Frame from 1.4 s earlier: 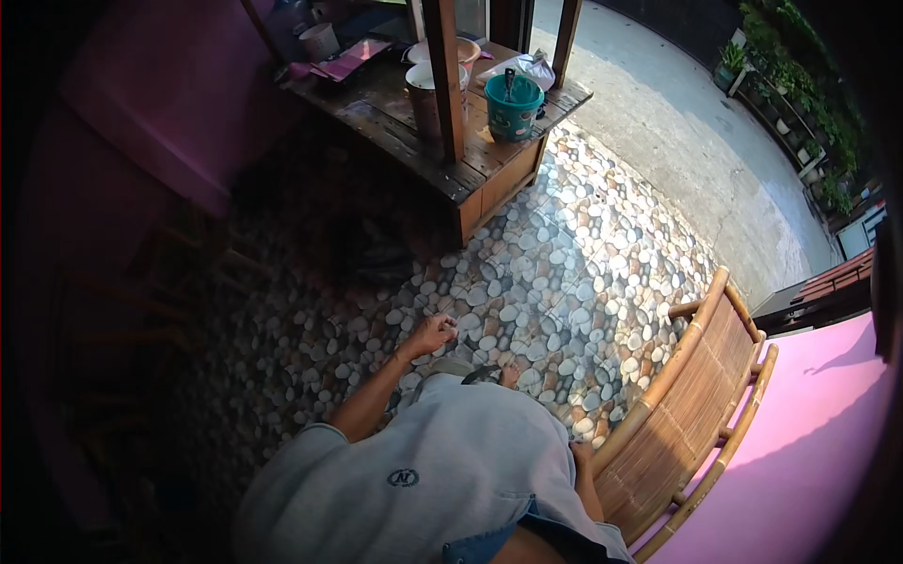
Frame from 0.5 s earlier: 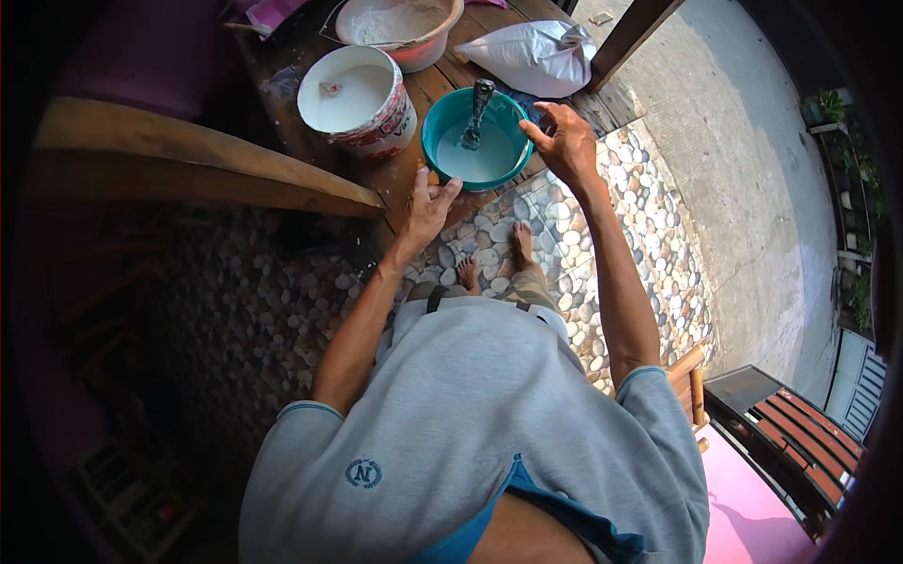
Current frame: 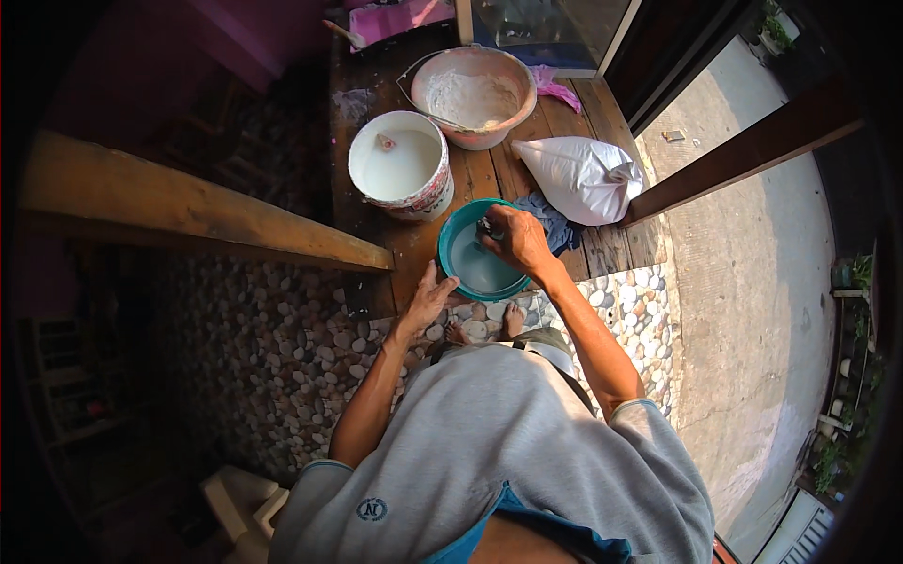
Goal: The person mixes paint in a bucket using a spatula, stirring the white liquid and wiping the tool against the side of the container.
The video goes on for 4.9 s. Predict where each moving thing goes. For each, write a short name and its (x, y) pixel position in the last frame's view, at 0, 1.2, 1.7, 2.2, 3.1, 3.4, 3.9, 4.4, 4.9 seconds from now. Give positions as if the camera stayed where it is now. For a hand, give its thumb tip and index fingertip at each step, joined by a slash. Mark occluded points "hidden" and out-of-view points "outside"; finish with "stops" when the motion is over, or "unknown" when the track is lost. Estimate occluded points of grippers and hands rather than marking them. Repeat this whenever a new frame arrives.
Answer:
teal paint bucket: (485, 250) (467, 155) (465, 148) (465, 150) (466, 151) (471, 154) (472, 162) (467, 176) (450, 203)
metal spatula with dark handle: (485, 230) (487, 158) (481, 145) (476, 155) (488, 128) (486, 168) (497, 167) (492, 171) (470, 183)
left hand: (456, 276)/(437, 259) (442, 202)/(418, 158) (439, 191)/(417, 151) (440, 196)/(410, 154) (447, 194)/(410, 147) (449, 199)/(415, 151) (454, 207)/(416, 159) (447, 221)/(409, 177) (433, 247)/(394, 205)
right hand: (484, 236)/(490, 219) (480, 157)/(490, 154) (474, 148)/(486, 142) (473, 157)/(483, 149) (475, 133)/(482, 128) (482, 165)/(492, 163) (493, 167)/(502, 164) (487, 169)/(496, 164) (463, 184)/(472, 178)

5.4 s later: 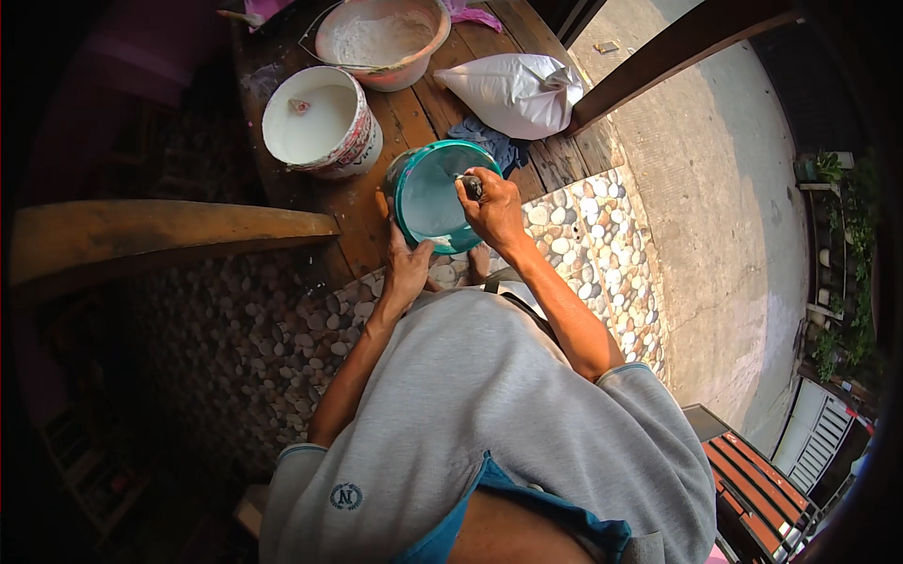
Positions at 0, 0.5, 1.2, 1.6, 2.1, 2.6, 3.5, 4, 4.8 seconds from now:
teal paint bucket: (444, 196) (450, 172) (451, 158) (450, 157) (448, 157) (444, 154) (446, 154) (453, 157) (458, 159)
metal spatula with dark handle: (466, 182) (478, 152) (451, 152) (442, 147) (473, 154) (451, 149) (459, 143) (473, 176) (463, 173)
left hand: (433, 240)/(393, 197) (435, 218)/(398, 177) (430, 204)/(396, 160) (430, 202)/(409, 164) (432, 203)/(406, 166) (429, 205)/(399, 167) (430, 200)/(399, 163) (442, 204)/(401, 160) (436, 204)/(401, 155)
right hand: (457, 182)/(467, 176) (469, 151)/(478, 148) (451, 158)/(457, 146) (441, 161)/(444, 145) (467, 159)/(474, 145) (462, 143)/(466, 144) (461, 151)/(462, 141) (482, 184)/(494, 185) (476, 179)/(484, 180)

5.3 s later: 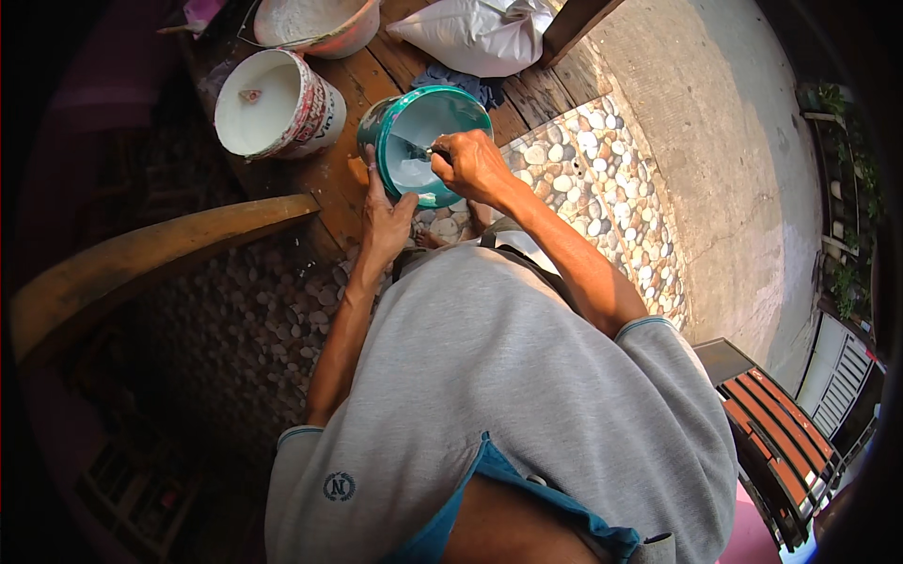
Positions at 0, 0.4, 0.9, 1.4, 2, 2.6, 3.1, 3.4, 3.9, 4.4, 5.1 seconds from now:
metal spatula with dark handle: (429, 152) (436, 162) (448, 160) (456, 146) (447, 155) (437, 158) (442, 138) (422, 124) (392, 147) (405, 145) (453, 140)
left hand: (410, 194)/(374, 147) (414, 192)/(377, 143) (415, 188)/(374, 142) (413, 191)/(374, 143) (415, 186)/(372, 138) (411, 186)/(369, 143) (405, 184)/(367, 139) (398, 182)/(378, 141) (395, 176)/(379, 135) (393, 176)/(376, 139) (399, 181)/(366, 139)
right hand: (438, 158)/(447, 158) (449, 164)/(456, 164) (455, 163)/(470, 166) (458, 151)/(471, 153) (453, 157)/(465, 158) (446, 159)/(458, 159) (451, 137)/(460, 137) (431, 133)/(441, 135) (402, 166)/(405, 161) (413, 147)/(426, 148) (456, 149)/(462, 146)

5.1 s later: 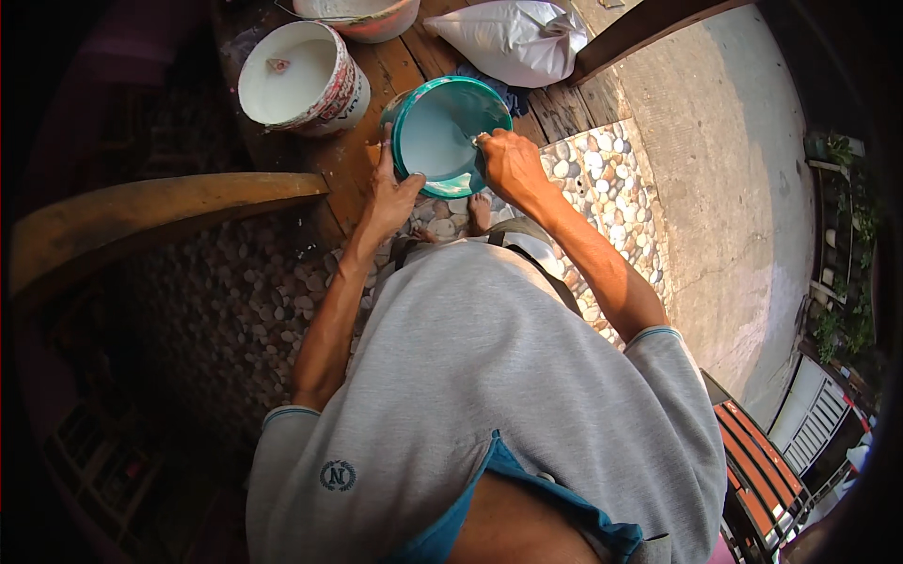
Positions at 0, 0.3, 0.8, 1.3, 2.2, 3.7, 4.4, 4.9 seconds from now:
metal spatula with dark handle: (477, 142) (446, 162) (460, 126) (462, 156) (467, 125) (445, 137) (454, 143) (477, 133)
right hand: (479, 151)/(485, 149) (456, 163)/(463, 163) (464, 136)/(475, 138) (469, 160)/(478, 161) (469, 130)/(478, 136) (454, 145)/(459, 142) (464, 151)/(466, 147) (483, 142)/(488, 137)

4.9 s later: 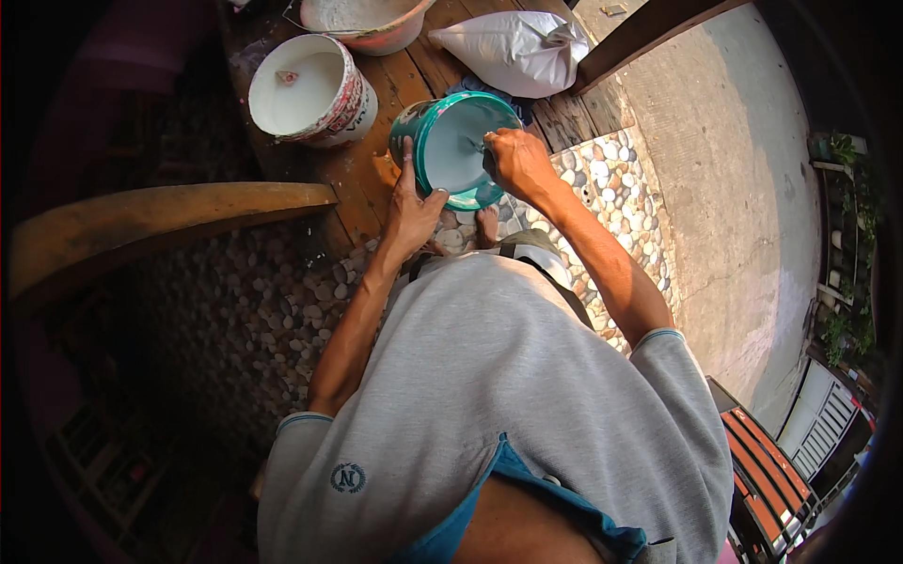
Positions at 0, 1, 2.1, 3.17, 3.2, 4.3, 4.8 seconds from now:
teal paint bucket: (459, 149) (451, 150) (453, 149) (453, 148) (455, 148) (411, 138) (416, 137)
metal spatula with dark handle: (481, 144) (451, 140) (460, 173) (475, 176) (480, 176) (455, 139) (462, 149)
left hand: (440, 190)/(404, 138) (431, 191)/(396, 143) (431, 188)/(394, 142) (430, 187)/(394, 141) (430, 187)/(395, 141) (379, 179)/(382, 160) (382, 179)/(387, 164)
right hand: (487, 153)/(492, 148) (456, 143)/(465, 147) (470, 175)/(477, 177) (490, 182)/(496, 179) (497, 182)/(503, 178) (506, 180)/(498, 154) (512, 180)/(500, 150)

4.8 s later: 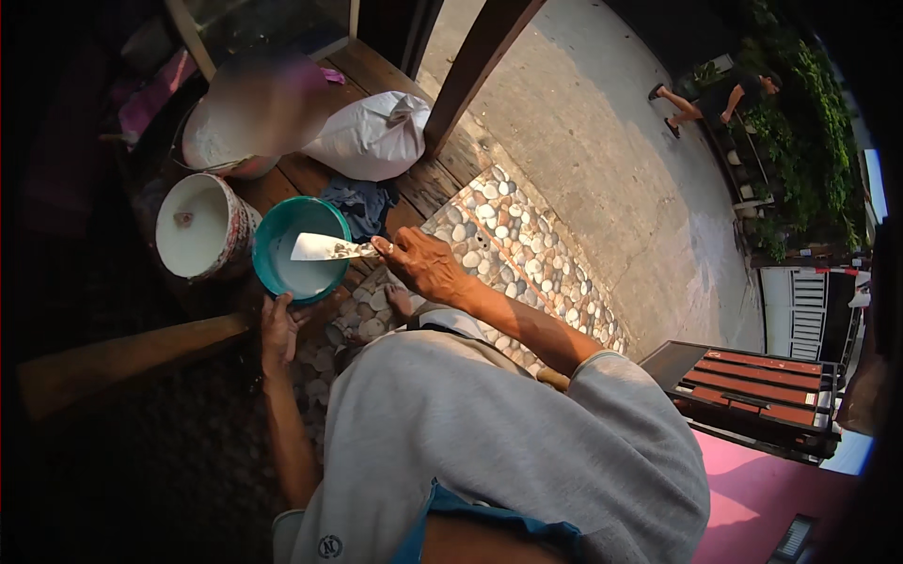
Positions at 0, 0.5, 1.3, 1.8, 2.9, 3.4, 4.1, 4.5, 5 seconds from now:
metal spatula with dark handle: (340, 250) (357, 235) (372, 232) (366, 221) (397, 198) (365, 224) (354, 236) (402, 222) (349, 245)
right hand: (390, 260)/(371, 239) (407, 249)/(391, 232) (401, 266)/(412, 259) (405, 246)/(406, 230) (432, 224)/(437, 229) (401, 235)/(411, 244) (391, 233)/(408, 243) (443, 214)/(464, 222) (410, 239)/(377, 226)

